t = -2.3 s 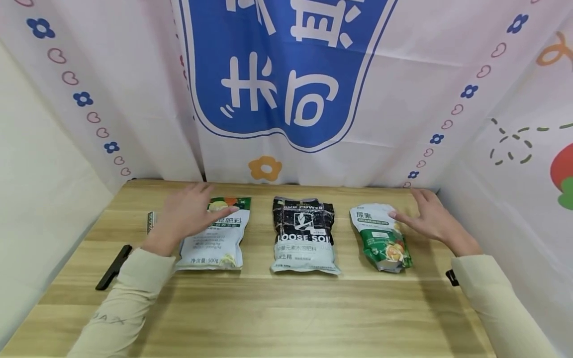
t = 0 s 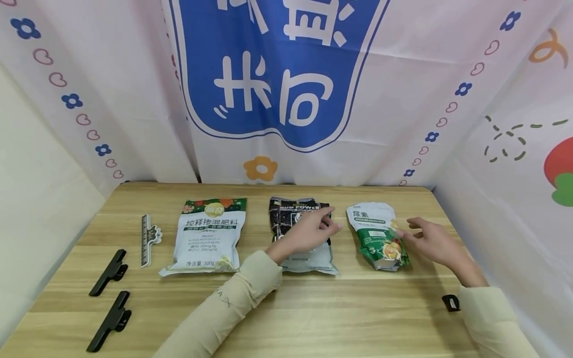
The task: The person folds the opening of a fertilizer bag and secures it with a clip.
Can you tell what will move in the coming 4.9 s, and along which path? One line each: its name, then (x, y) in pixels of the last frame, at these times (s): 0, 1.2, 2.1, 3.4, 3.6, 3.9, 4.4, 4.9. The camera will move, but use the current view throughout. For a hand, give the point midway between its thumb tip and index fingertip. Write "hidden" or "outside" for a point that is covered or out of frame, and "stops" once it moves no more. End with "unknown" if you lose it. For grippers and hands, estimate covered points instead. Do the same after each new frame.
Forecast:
green and white urea fertilizer pouch: (377, 237) (377, 237) (378, 236) (380, 233) (379, 232) (375, 230) (368, 229) (363, 227)
left hand: (330, 214) (351, 222) (356, 228) (358, 228) (357, 227) (352, 226) (345, 223) (337, 222)
right hand: (393, 226) (393, 238) (383, 244) (383, 244) (384, 241) (380, 239) (377, 238) (371, 237)

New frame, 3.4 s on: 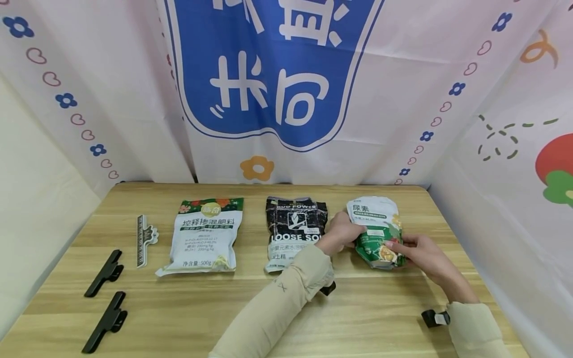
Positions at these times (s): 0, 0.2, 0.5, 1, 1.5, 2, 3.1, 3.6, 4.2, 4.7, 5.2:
green and white urea fertilizer pouch: (376, 232) (374, 231) (371, 229) (364, 227) (359, 226) (344, 228) (324, 239) (313, 247) (304, 255) (302, 263) (303, 274)
left hand: (354, 227) (353, 226) (349, 224) (342, 222) (334, 221) (319, 224) (295, 235) (285, 246) (276, 256) (274, 264) (274, 274)
right hand: (379, 242) (380, 239) (376, 238) (373, 236) (367, 235) (352, 239) (327, 256) (315, 268) (307, 277) (306, 281) (303, 284)

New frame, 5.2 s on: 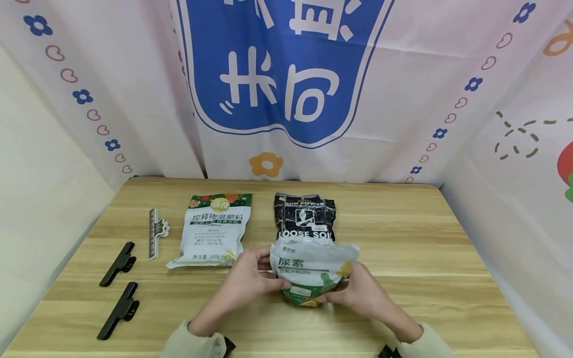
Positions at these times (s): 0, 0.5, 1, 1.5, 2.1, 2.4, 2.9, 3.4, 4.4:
left hand: (281, 270) (282, 273) (288, 260) (288, 261) (286, 263) (286, 262) (284, 262) (282, 247) (289, 262)
right hand: (310, 281) (310, 276) (319, 262) (317, 255) (315, 257) (315, 257) (316, 257) (315, 253) (315, 266)

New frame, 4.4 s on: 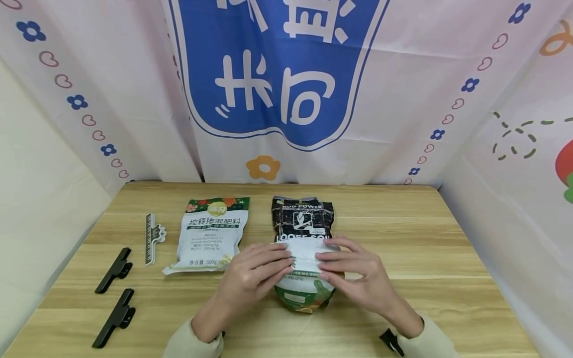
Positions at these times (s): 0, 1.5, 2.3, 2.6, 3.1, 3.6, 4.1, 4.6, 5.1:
green and white urea fertilizer pouch: (304, 274) (300, 288) stops
left hand: (286, 267) (280, 277) (277, 284) (278, 282) (265, 276) (232, 250) (192, 229) (158, 226) (158, 230)
right hand: (312, 271) (307, 278) (306, 283) stops

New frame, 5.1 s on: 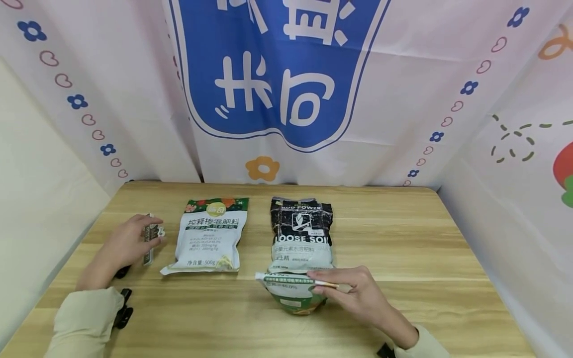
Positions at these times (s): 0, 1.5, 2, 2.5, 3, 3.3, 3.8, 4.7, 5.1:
silver metal clip: (151, 236) (164, 236) (162, 242) (154, 247) (145, 234) (176, 242) (226, 277) (265, 296) (269, 296)
left hand: (157, 230) (155, 226) (152, 239) (147, 244) (140, 231) (169, 236) (225, 260) (259, 290) (262, 293)
right hand: (305, 284) (305, 284) (304, 289) (303, 293) stops

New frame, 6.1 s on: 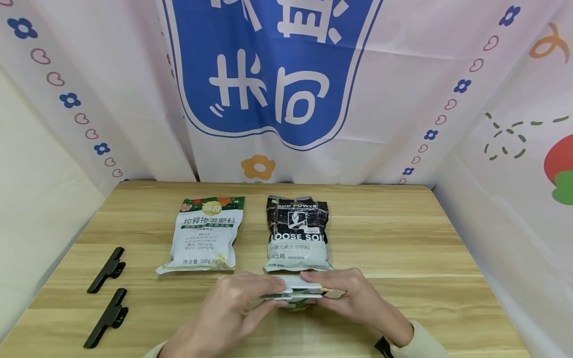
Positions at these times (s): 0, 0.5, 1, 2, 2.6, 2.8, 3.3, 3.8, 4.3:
silver metal clip: (290, 292) (295, 292) (295, 292) (286, 282) (287, 275) (288, 273) (288, 273) (288, 272) (294, 271)
left hand: (277, 296) (285, 296) (286, 296) (268, 284) (269, 279) (269, 276) (265, 265) (265, 265) (272, 264)

